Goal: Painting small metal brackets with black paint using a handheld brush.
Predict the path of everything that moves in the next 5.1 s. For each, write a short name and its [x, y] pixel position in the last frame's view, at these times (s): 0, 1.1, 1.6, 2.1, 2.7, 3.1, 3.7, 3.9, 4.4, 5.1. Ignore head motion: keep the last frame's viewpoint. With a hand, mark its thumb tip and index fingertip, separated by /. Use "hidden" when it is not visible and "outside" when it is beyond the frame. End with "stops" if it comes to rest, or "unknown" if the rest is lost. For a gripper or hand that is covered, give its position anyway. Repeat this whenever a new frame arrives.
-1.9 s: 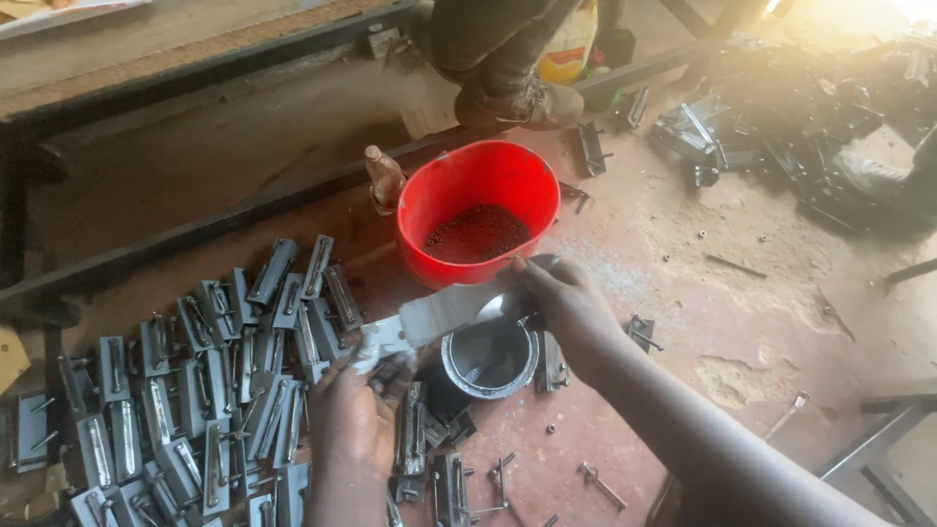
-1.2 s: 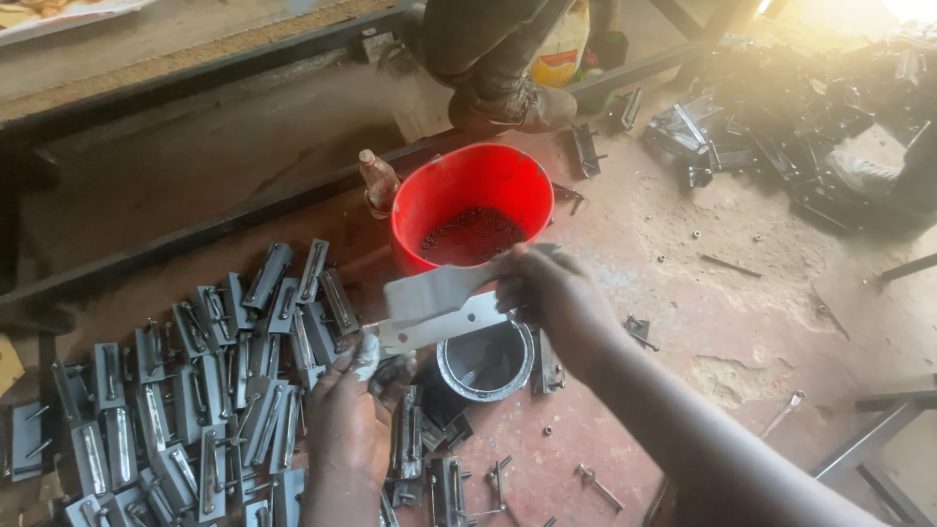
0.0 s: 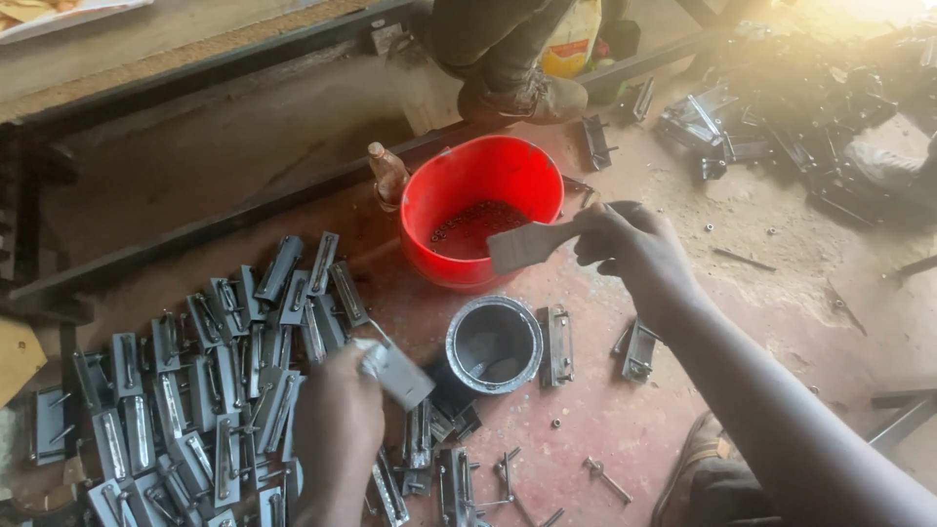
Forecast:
grey metal angle bracket with two holes: [392, 367] [401, 339] [392, 326] [382, 324] [389, 320] [417, 340] [434, 349] [425, 338] [416, 331] [438, 339]
flat paintbrush: [553, 237] [446, 292] [527, 251] [516, 258] [492, 267] [503, 291] [484, 315] [532, 299] [537, 286] [471, 281]
left hand: [363, 370]/[368, 348] [339, 371]/[339, 351] [315, 342]/[317, 330] [308, 342]/[306, 328] [324, 340]/[325, 325] [373, 346]/[379, 341] [392, 347]/[400, 338] [355, 342]/[366, 336] [343, 336]/[349, 330] [365, 340]/[374, 337]
right hand: [589, 211]/[575, 232] [488, 258]/[466, 281] [566, 221]/[550, 238] [563, 232]/[543, 242] [545, 250]/[526, 251] [538, 246]/[531, 269] [508, 271]/[503, 299] [570, 259]/[566, 275] [576, 249]/[567, 266] [520, 237]/[504, 260]

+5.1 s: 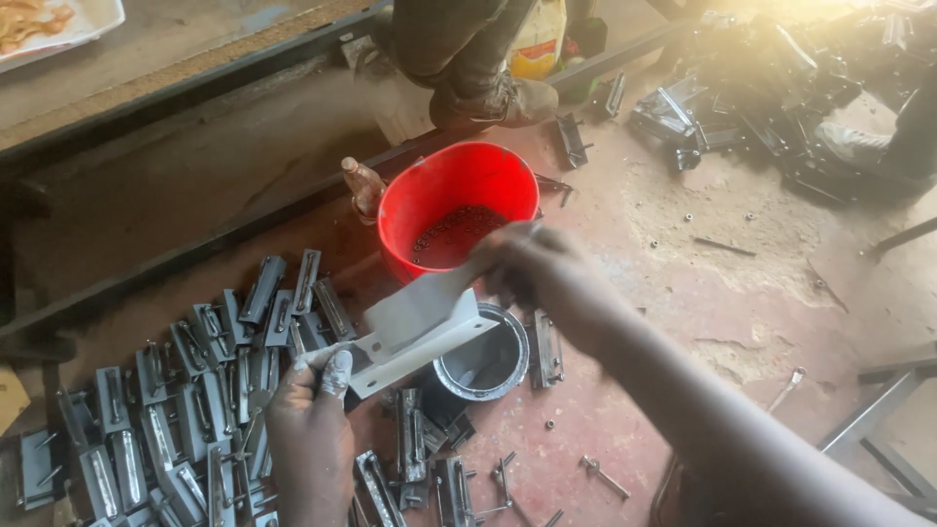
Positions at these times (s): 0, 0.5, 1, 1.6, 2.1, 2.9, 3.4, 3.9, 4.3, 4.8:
grey metal angle bracket with two holes: [417, 348] [398, 345] [379, 353] [378, 352] [396, 366] [397, 365] [328, 349] [367, 346] [362, 358] [382, 360]
flat paintbrush: [442, 290] [498, 264] [525, 274] [505, 253] [457, 287] [405, 310] [490, 341] [542, 445] [568, 497] [587, 415]
square metal U-bolt: [504, 486] [504, 486] [504, 486] [504, 486] [504, 486] [504, 486] [504, 486] [504, 486] [485, 479] [479, 400]
left hand: [343, 356]/[353, 351] [326, 354]/[333, 348] [324, 374]/[311, 338] [347, 389]/[353, 370] [346, 379]/[347, 365] [327, 380]/[316, 362] [262, 383]/[252, 365] [307, 364]/[301, 342] [306, 351]/[306, 338] [320, 358]/[324, 341]
right hand: [488, 242]/[475, 266] [539, 218]/[533, 238] [555, 224]/[550, 249] [554, 202]/[539, 233] [509, 249]/[499, 263] [456, 285]/[442, 300] [502, 314]/[489, 332] [503, 455]/[510, 460] [494, 489]/[505, 502] [520, 375]/[514, 389]

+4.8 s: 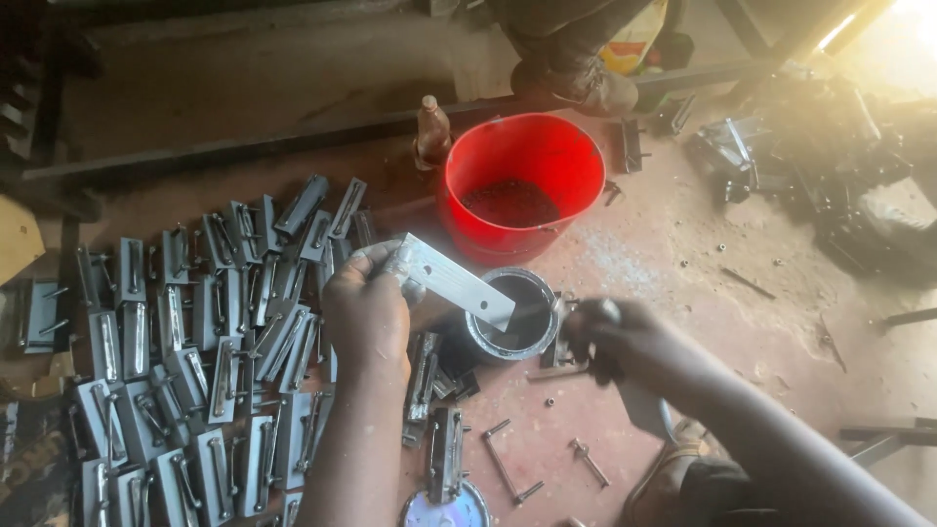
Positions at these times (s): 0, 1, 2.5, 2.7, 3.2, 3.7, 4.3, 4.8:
grey metal angle bracket with two holes: [457, 283] [474, 299] [495, 304] [515, 321] [574, 378] [577, 373] [555, 391] [431, 284]
flat paintbrush: [632, 381] [567, 312] hidden [558, 294] hidden hidden [656, 315] [578, 271]
square metal U-bolt: [564, 329] [517, 298] [527, 307] [520, 318] [612, 352] [572, 342] [533, 333] [435, 282]
left hand: [403, 264]/[405, 251] [430, 277]/[436, 263] [468, 286]/[469, 279] [478, 289]/[481, 282] [576, 368]/[592, 363] [560, 366]/[568, 361] [553, 389]/[506, 299] [452, 306]/[394, 266]
right hand: [576, 331]/[563, 344] [531, 306]/[509, 294] [510, 325]/[537, 293] [522, 305]/[546, 281] [589, 317]/[566, 313] [594, 341]/[584, 349] [551, 356]/[548, 351] [613, 213]/[598, 256]

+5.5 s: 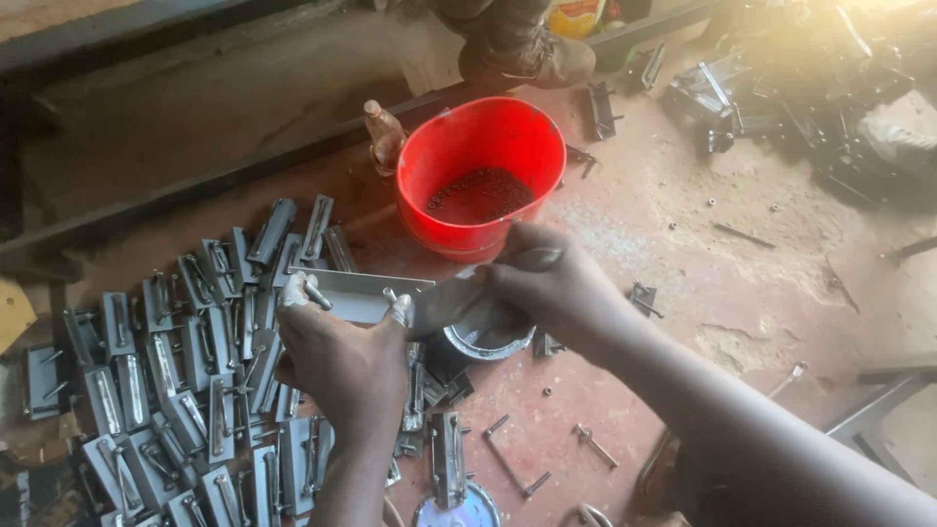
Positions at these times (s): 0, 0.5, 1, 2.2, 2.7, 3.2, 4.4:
grey metal angle bracket with two holes: [362, 297] [337, 292] [394, 298] [387, 298] [380, 266] [399, 272] [485, 282]
flat paintbrush: [471, 290] [499, 283] [473, 264] hidden hidden hidden [609, 307]
square metal U-bolt: [351, 305] [310, 305] [403, 328] [350, 292] [356, 282] [373, 302] hidden
square metal U-bolt: [505, 464] [505, 464] [505, 464] [505, 464] [504, 422] [503, 377] [569, 263]
left hand: [395, 311]/[302, 279] [357, 291]/[266, 290] [380, 304]/[308, 305] [396, 317]/[308, 271] [420, 313]/[323, 240] [455, 334]/[349, 244] [496, 353]/[452, 253]
right hand: [482, 276]/[466, 260] [497, 270]/[494, 264] [492, 238]/[484, 238] [492, 354]/[497, 357] unknown

